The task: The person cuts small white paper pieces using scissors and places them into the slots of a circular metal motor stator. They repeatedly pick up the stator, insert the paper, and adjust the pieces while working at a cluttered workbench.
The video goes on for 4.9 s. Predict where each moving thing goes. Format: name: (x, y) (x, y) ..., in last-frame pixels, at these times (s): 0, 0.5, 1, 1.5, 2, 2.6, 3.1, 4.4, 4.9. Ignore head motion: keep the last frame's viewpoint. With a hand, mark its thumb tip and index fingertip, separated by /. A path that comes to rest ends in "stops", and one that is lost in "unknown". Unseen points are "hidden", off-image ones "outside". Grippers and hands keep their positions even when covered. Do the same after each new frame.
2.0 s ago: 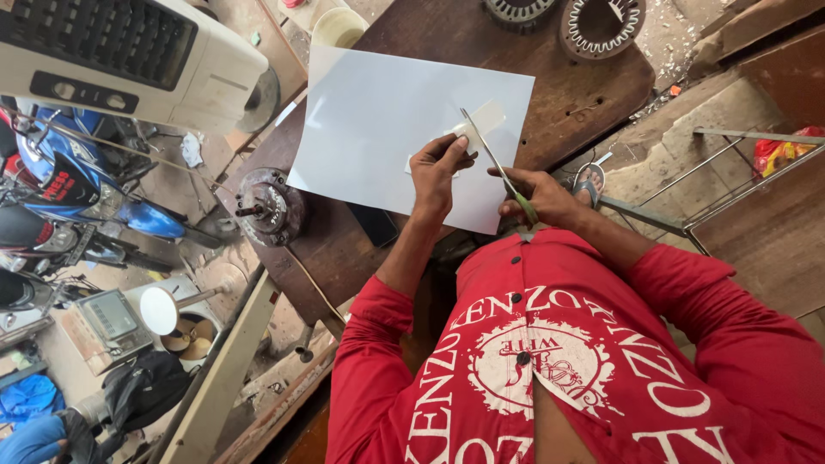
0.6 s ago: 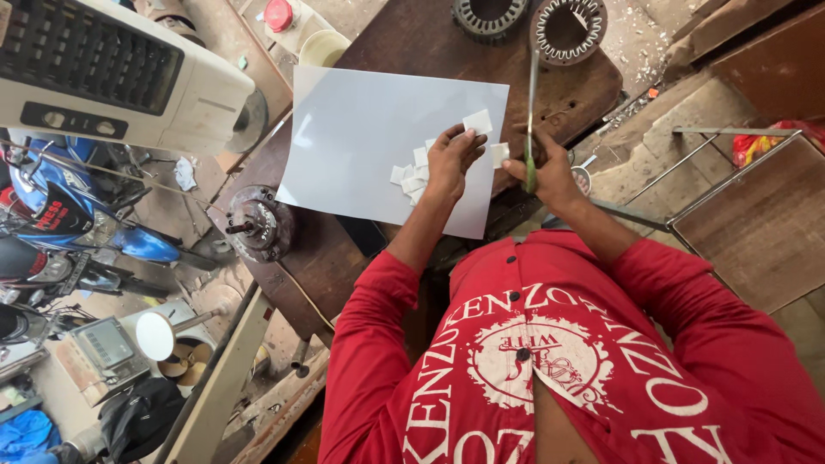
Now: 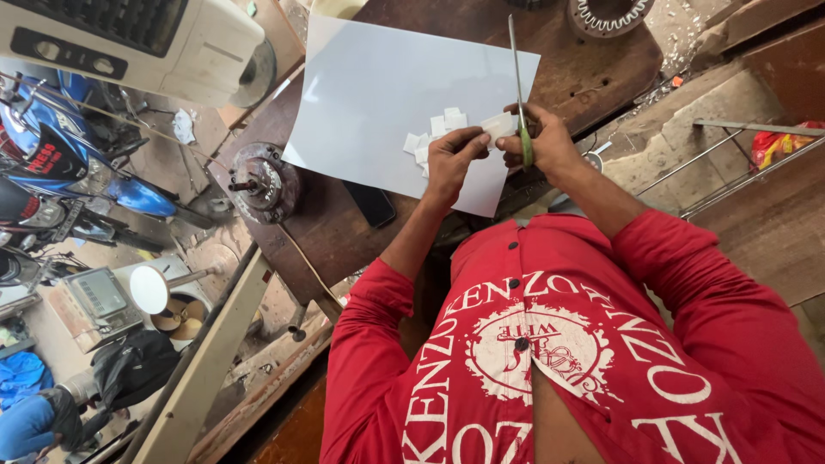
green-handled scissors: (521, 110) (517, 167) (516, 162) (512, 161) (513, 159) (513, 105) (547, 102) stops
black smartphone: (370, 204) (370, 204) (370, 204) (370, 204) (370, 204) (370, 204) (370, 204) (401, 210) (394, 217)
small white paper piece: (498, 126) (475, 115) (474, 110) (473, 113) (476, 114) (483, 139) (488, 158) (500, 186) (506, 196)
small white paper offcut: hidden hidden hidden (487, 104) (489, 102) (491, 84) (492, 68) stops
left hand: (485, 139)/(485, 131) (463, 123)/(462, 116) (464, 120)/(465, 114) (466, 121)/(466, 113) (467, 121)/(468, 115) (466, 124)/(466, 125) (481, 155)/(480, 147) (429, 215)/(379, 218) (413, 212)/(370, 220)
right hand: (500, 142)/(504, 115) (510, 196)/(502, 169) (505, 194)/(498, 161) (501, 192)/(494, 157) (501, 194)/(496, 156) (510, 148)/(520, 92) (497, 155)/(491, 133) (506, 187)/(506, 181) (511, 196)/(512, 191)

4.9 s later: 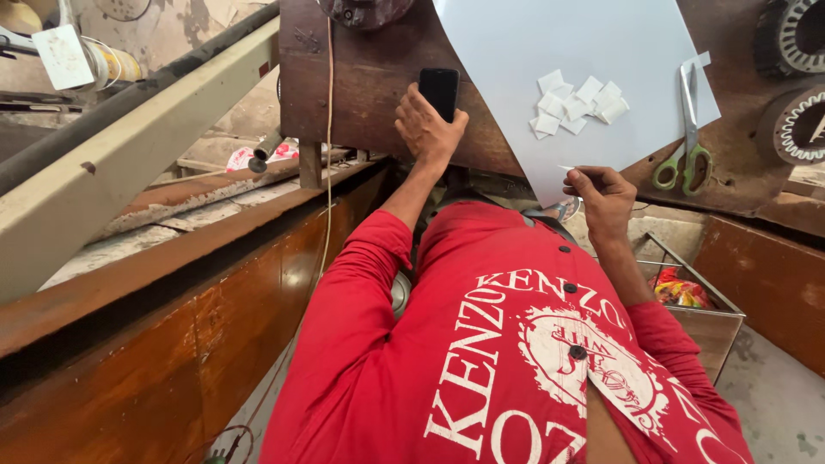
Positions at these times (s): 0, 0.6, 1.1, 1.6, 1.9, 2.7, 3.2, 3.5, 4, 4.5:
small white paper piece: (567, 169) (558, 163) (540, 154) (545, 159) (565, 157) (585, 171) stops
left hand: (457, 112)/(410, 82) (456, 139)/(420, 125) (459, 144)/(432, 129) (481, 150)/(473, 135) (503, 270)/(536, 299) (524, 279)/(523, 299) (523, 269)/(545, 299) (519, 265)/(535, 296) (514, 261)/(529, 298) (532, 270)/(555, 282)
right hand: (574, 173)/(575, 169) (565, 167)/(567, 165) (548, 160)/(550, 159) (553, 161)/(555, 160) (576, 161)/(577, 162) (596, 176)/(597, 176) stops

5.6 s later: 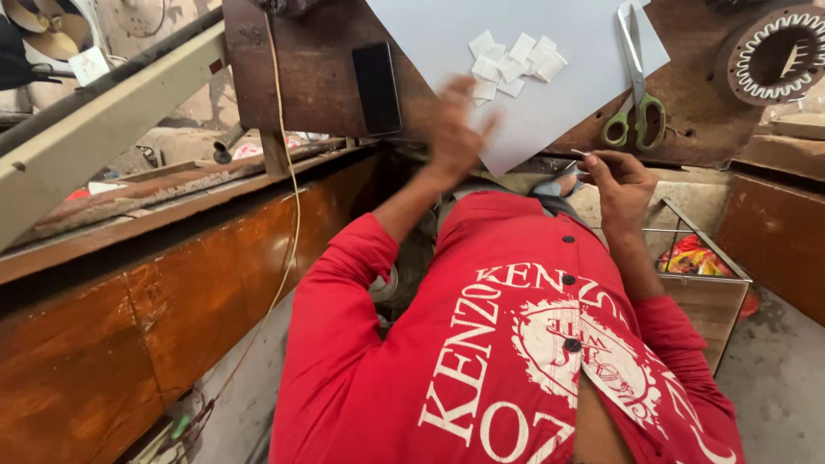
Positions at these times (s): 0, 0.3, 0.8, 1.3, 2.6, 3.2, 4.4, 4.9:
dark metal motor stator: hidden hidden (775, 4) hidden (465, 89) (469, 97) (453, 77) (450, 76)
small white paper piece: (580, 153) (601, 157) (683, 187) (685, 196) hidden hidden (488, 106) (476, 97)
left hand: (492, 115)/(468, 86) (587, 156)/(593, 146) (691, 152)/(688, 128) outside (447, 71)/(464, 87) (459, 81)/(462, 103) (429, 60)/(447, 71) (429, 58)/(447, 71)
right hand: (593, 161)/(594, 156) (608, 163)/(613, 155) (696, 191)/(700, 189) (685, 204)/(691, 204) (491, 125)/(491, 114) (495, 119)/(500, 112) (495, 116)/(499, 109) (482, 104)/(487, 99)

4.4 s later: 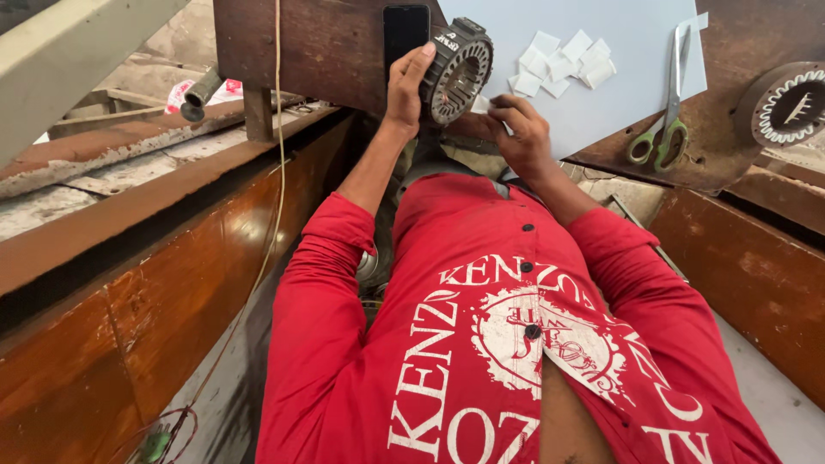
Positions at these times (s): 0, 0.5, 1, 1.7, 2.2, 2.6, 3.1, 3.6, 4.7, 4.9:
dark metal motor stator: (458, 73) (455, 73) (456, 73) (455, 77) (460, 78) (461, 82) (480, 118) (489, 188) (481, 98) (481, 96)
small white paper piece: (481, 104) (472, 94) (460, 82) (466, 98) hidden hidden hidden hidden hidden hidden
left hand: (427, 47)/(444, 62) (427, 45)/(444, 61) (433, 53)/(451, 70) (429, 51)/(447, 67) (437, 60)/(455, 57) (441, 70)/(460, 75) (480, 137)/(461, 131) (476, 239)/(469, 209) (462, 68)/(467, 87) (461, 67)/(466, 87)
right hand: (487, 116)/(492, 110) (477, 103)/(483, 99) (476, 94)/(482, 93) (476, 102)/(482, 103) (475, 107)/(476, 97) (476, 103)/(491, 93) (483, 117)/(518, 72) (581, 162)/(547, 126) (474, 133)/(477, 126) (474, 132)/(480, 126)

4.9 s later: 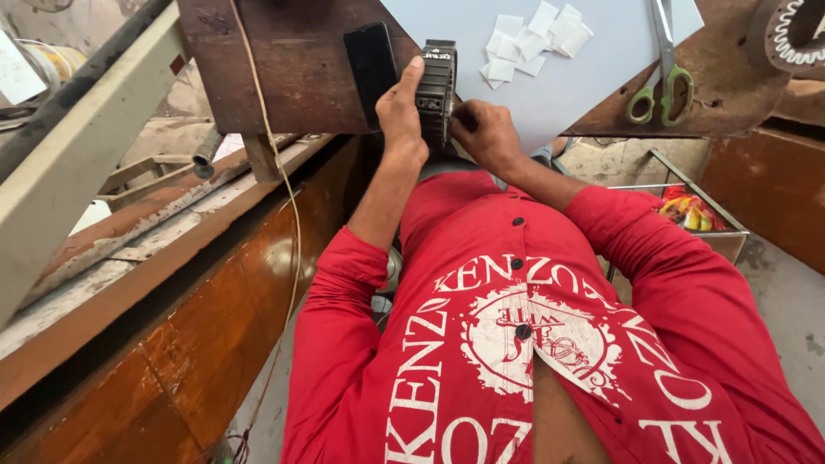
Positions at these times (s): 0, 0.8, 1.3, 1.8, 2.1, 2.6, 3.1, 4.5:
dark metal motor stator: (437, 90) (452, 61) (444, 83) (449, 80) (451, 79) (452, 86) (457, 85) (461, 78)
left hand: (417, 62)/(429, 80) (457, 91)/(461, 87) (420, 56)/(443, 70) (425, 54)/(440, 80) (423, 52)/(439, 81) (433, 65)/(446, 91) (440, 71)/(448, 95) (462, 50)/(453, 64)
right hand: (452, 121)/(458, 113) (487, 99)/(492, 94) (485, 109)/(490, 104) (476, 106)/(474, 104) (464, 102)/(466, 97) (465, 100)/(476, 84) (469, 99)/(475, 47) (478, 97)/(480, 84)

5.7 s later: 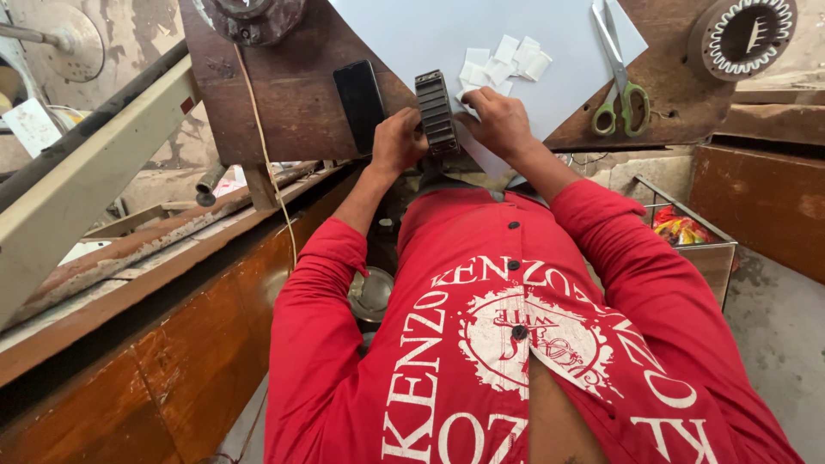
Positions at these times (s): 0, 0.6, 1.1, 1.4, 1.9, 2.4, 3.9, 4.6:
green-handled scissors: (620, 75) (628, 71) (623, 81) (616, 97) (540, 130) (538, 128) (493, 162) (491, 166)
small white paper piece: hidden (395, 121) (420, 125) (426, 111) (445, 100) (434, 74) (439, 43) (460, 85)
left hand: (426, 126)/(417, 126) (385, 130)/(382, 123) (415, 121)/(410, 118) (426, 112)/(433, 91) (453, 101)/(459, 82) (446, 84)/(451, 53) (433, 39)/(448, 24) (460, 87)/(477, 78)
right hand: (458, 113)/(467, 104) (633, 107)/(641, 95) (618, 120)/(649, 77) (590, 136)/(594, 91) (536, 188)/(528, 123) (531, 179)/(527, 118) (539, 210)/(474, 173) (531, 226)/(461, 170)

